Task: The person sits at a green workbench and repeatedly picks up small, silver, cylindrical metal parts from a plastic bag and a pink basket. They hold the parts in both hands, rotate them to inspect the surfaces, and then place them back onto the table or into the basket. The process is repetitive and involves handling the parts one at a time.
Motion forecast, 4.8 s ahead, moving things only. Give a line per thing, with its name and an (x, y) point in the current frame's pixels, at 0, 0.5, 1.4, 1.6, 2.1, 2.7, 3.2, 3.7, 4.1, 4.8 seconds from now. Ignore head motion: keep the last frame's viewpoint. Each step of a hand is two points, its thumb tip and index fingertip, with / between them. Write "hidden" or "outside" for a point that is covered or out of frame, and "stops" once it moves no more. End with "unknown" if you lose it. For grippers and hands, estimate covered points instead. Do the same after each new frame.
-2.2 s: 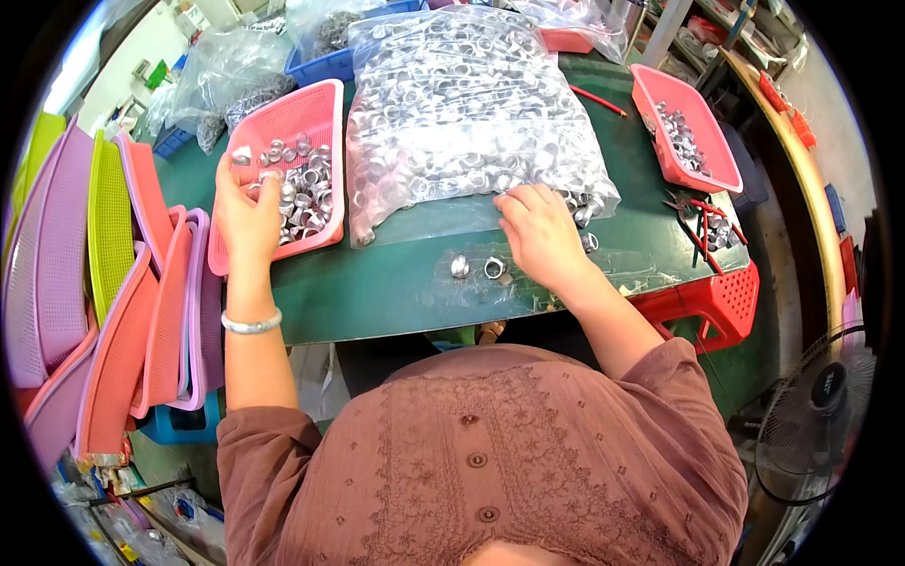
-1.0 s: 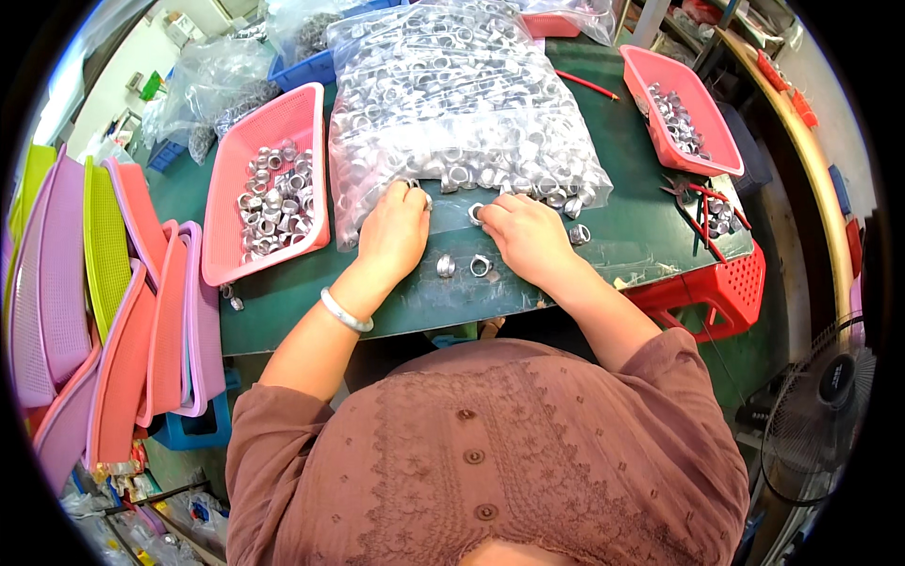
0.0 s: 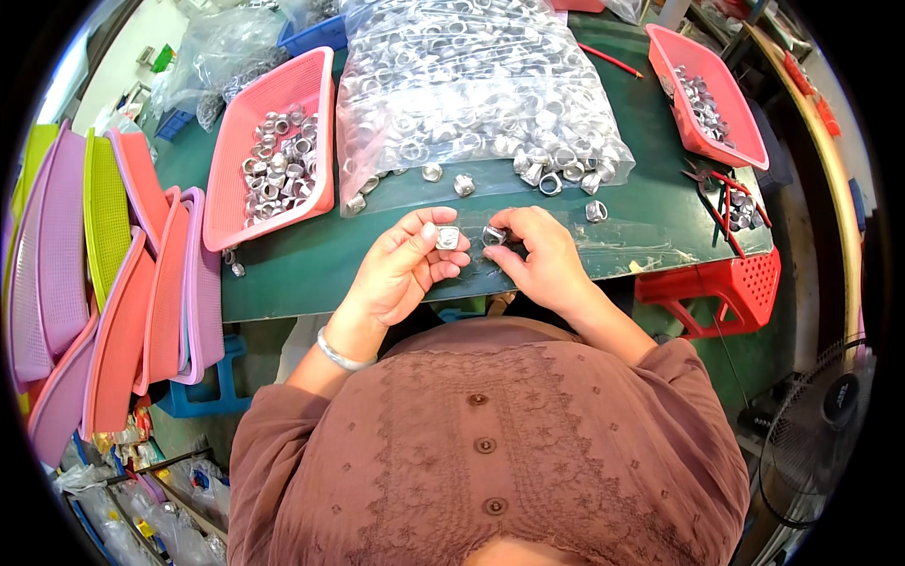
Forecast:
silver square-faced ring: (447, 238) (444, 235) (450, 234) (450, 238) (446, 235) (451, 243) (449, 244) (450, 246) (449, 252) (474, 262)
silver square-faced ring: (493, 235) (495, 231) (487, 238) (489, 235) (484, 237) (485, 236) (480, 241) (477, 244) (472, 246) hidden
left hand: (430, 226)/(451, 219) (420, 221)/(457, 228) (429, 235)/(445, 228) (432, 240)/(445, 227) (436, 240)/(449, 222) (453, 258)/(448, 227) (454, 260)/(448, 228) (454, 262)/(448, 230) (466, 260)/(473, 221) (476, 240)/(488, 236)
right hand: (495, 251)/(498, 226) (494, 248)/(491, 221) (494, 250)/(480, 221) (492, 252)/(486, 204) (487, 256)/(486, 199) (490, 255)/(493, 196) (486, 260)/(488, 204) (485, 261)/(485, 205) (480, 265)/(474, 226) (598, 226)/(601, 194)

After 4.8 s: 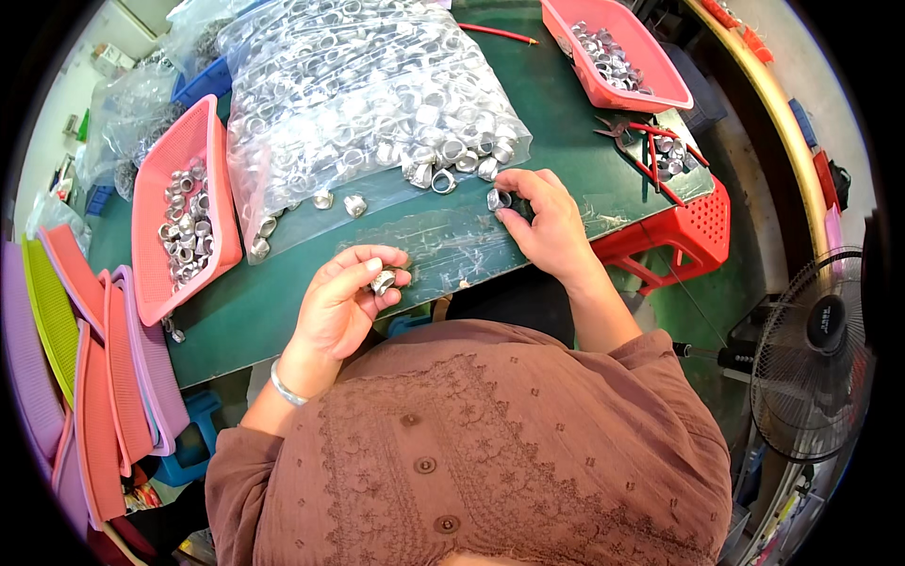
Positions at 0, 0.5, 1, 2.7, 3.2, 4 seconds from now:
silver square-faced ring: (382, 282) (421, 267) (423, 268) (510, 181) hidden hidden
silver square-faced ring: (498, 200) (455, 218) (446, 224) (525, 190) hidden hidden
left hand: (374, 260)/(388, 252) (429, 232)/(438, 228) (432, 227)/(443, 230) (411, 217)/(462, 229) (335, 214)/(336, 187) (318, 159)/(307, 126)
right hand: (508, 212)/(504, 178) (468, 235)/(467, 186) (456, 242)/(459, 194) (489, 199)/(485, 182) (608, 47)/(606, 31) (418, 124)/(427, 90)

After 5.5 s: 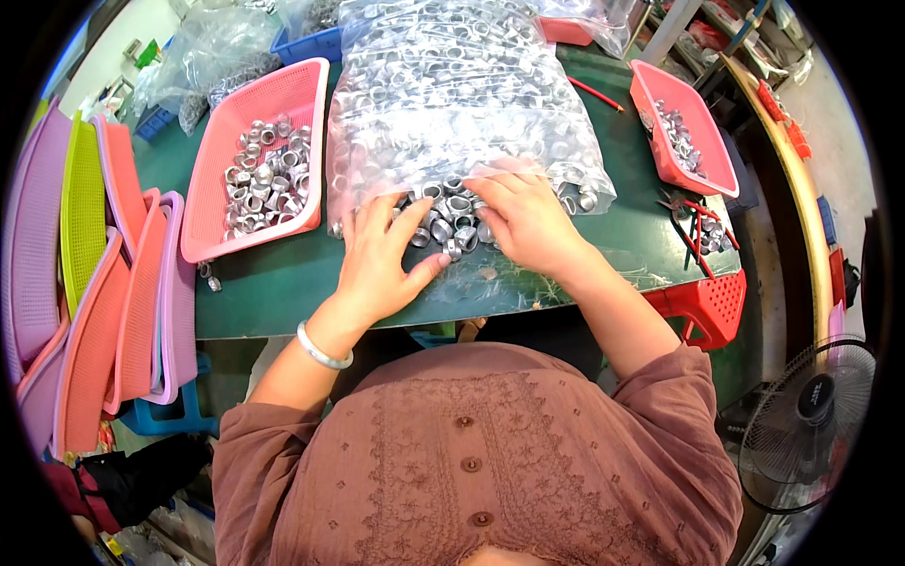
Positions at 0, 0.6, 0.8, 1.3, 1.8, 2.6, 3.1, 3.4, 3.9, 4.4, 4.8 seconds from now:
silver square-faced ring: (451, 249) (445, 257) (431, 266) (403, 275) (400, 272) (412, 276) (407, 278) (408, 279) (421, 294) (246, 175) hidden
silver square-faced ring: hidden hidden hidden (433, 266) (440, 272) (440, 269) (438, 270) (437, 273) (439, 291) hidden hidden
left hand: (437, 258)/(428, 204) (446, 267)/(438, 242) (434, 276)/(427, 253) (408, 291)/(404, 251) (402, 286)/(398, 256) (410, 290)/(410, 255) (400, 290)/(410, 255) (400, 291)/(414, 257) (415, 286)/(435, 272) (255, 172)/(252, 151) (405, 247)/(410, 230)
right hand: (485, 214)/(471, 182) (466, 220)/(454, 204) (467, 221)/(453, 205) (447, 292)/(430, 276) (447, 287)/(433, 254) (451, 290)/(442, 240) (448, 289)/(443, 231) (449, 290)/(444, 231) (438, 306)/(424, 268) (458, 245)/(450, 224) (446, 235)/(443, 214)

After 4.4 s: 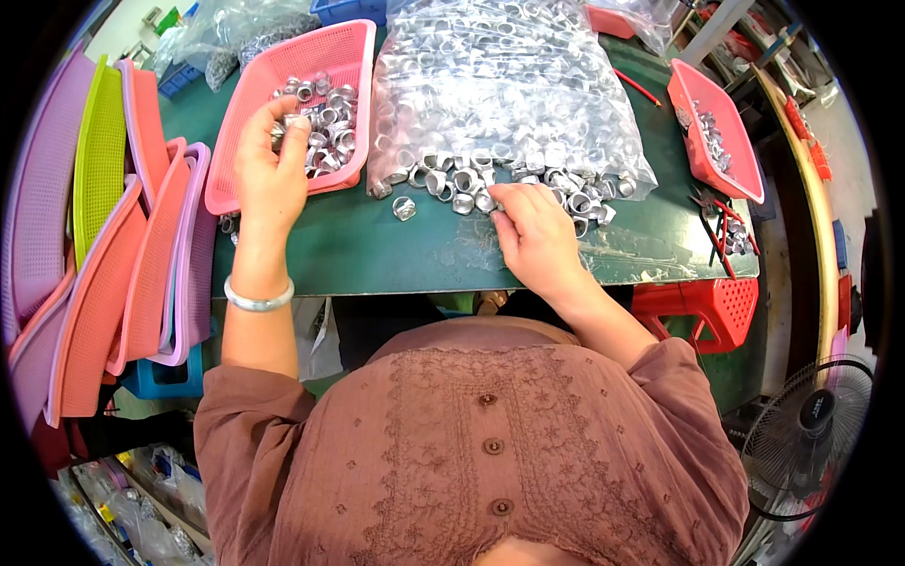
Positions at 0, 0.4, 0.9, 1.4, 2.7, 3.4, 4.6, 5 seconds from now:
silver square-faced ring: hidden hidden hidden hidden hidden (465, 213) (429, 214) hidden
silver square-faced ring: hidden hidden hidden hidden hidden (501, 215) (448, 225) hidden
left hand: (297, 122)/(295, 102) (449, 212)/(456, 195) (458, 201)/(457, 196) (468, 215)/(479, 207) (472, 200)/(464, 188) (473, 232)/(468, 225) (445, 233)/(449, 210) (325, 137)/(312, 121)
right hand: (502, 215)/(496, 193) (489, 204)/(489, 183) (516, 197)/(508, 188) (504, 205)/(491, 197) (499, 229)/(498, 198) (509, 232)/(514, 177) (482, 252)/(480, 199) (497, 205)/(486, 176)

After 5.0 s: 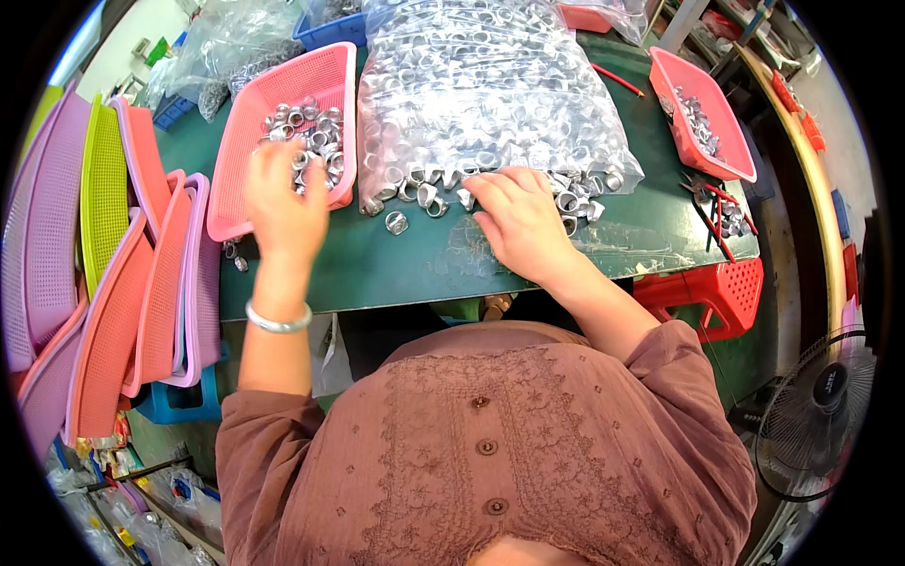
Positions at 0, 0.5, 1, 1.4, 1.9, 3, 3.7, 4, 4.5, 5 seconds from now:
silver square-faced ring: (396, 222) (396, 222) (396, 222) (396, 222) (396, 222) (390, 217) (412, 237) (433, 229) (370, 195) hidden
left hand: (314, 161)/(300, 146) (436, 224)/(439, 196) (424, 239)/(433, 219) (435, 250)/(428, 203) (451, 258)/(444, 211) (389, 234)/(381, 215) (405, 242)/(403, 216) (421, 234)/(438, 222) (367, 199)/(376, 183) (414, 195)/(409, 180)
right hand: (485, 211)/(471, 185) (472, 244)/(455, 209) (474, 238)/(459, 201) (478, 242)/(469, 193) (475, 247)/(467, 198) (434, 225)/(426, 199) (440, 238)/(427, 197) (439, 248)/(423, 187) (469, 216)/(467, 195) (484, 198)/(491, 185)

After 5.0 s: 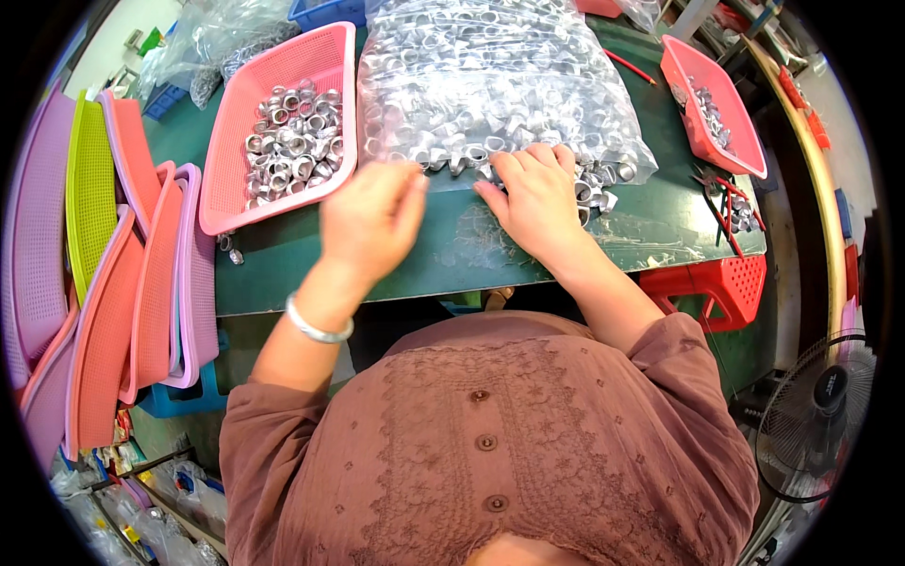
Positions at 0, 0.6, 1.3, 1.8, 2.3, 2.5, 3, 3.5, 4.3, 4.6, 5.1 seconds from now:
silver square-faced ring: hidden (441, 183) (451, 224) (446, 237) hidden hidden hidden hidden hidden hidden hidden
silver square-faced ring: hidden (482, 177) (479, 212) (468, 220) hidden hidden hidden hidden hidden hidden hidden
silver square-faced ring: hidden hidden hidden hidden hidden hidden (409, 198) (430, 206) (437, 210) (447, 212) (449, 215)
silver square-faced ring: hidden hidden (457, 181) (457, 181) (457, 181) (458, 183) (459, 188) (466, 203) (495, 210) (493, 215) (476, 221)
left hand: (418, 182)/(413, 167) (438, 179)/(444, 181) (444, 223)/(465, 205) (453, 226)/(465, 204) (286, 133)/(272, 110) (373, 170)/(369, 152) (415, 211)/(400, 210) (436, 230)/(430, 211) (445, 235)/(435, 184) (449, 234)/(450, 191) (457, 233)/(453, 199)
right hand: (491, 185)/(498, 172) (500, 192)/(496, 167) (496, 229)/(507, 174) (493, 234)/(487, 206) (482, 193)/(473, 172) (458, 194)/(456, 174) (469, 203)/(473, 195) (479, 222)/(469, 211) (512, 224)/(494, 212) (512, 216)/(492, 220) (494, 217)/(483, 227)

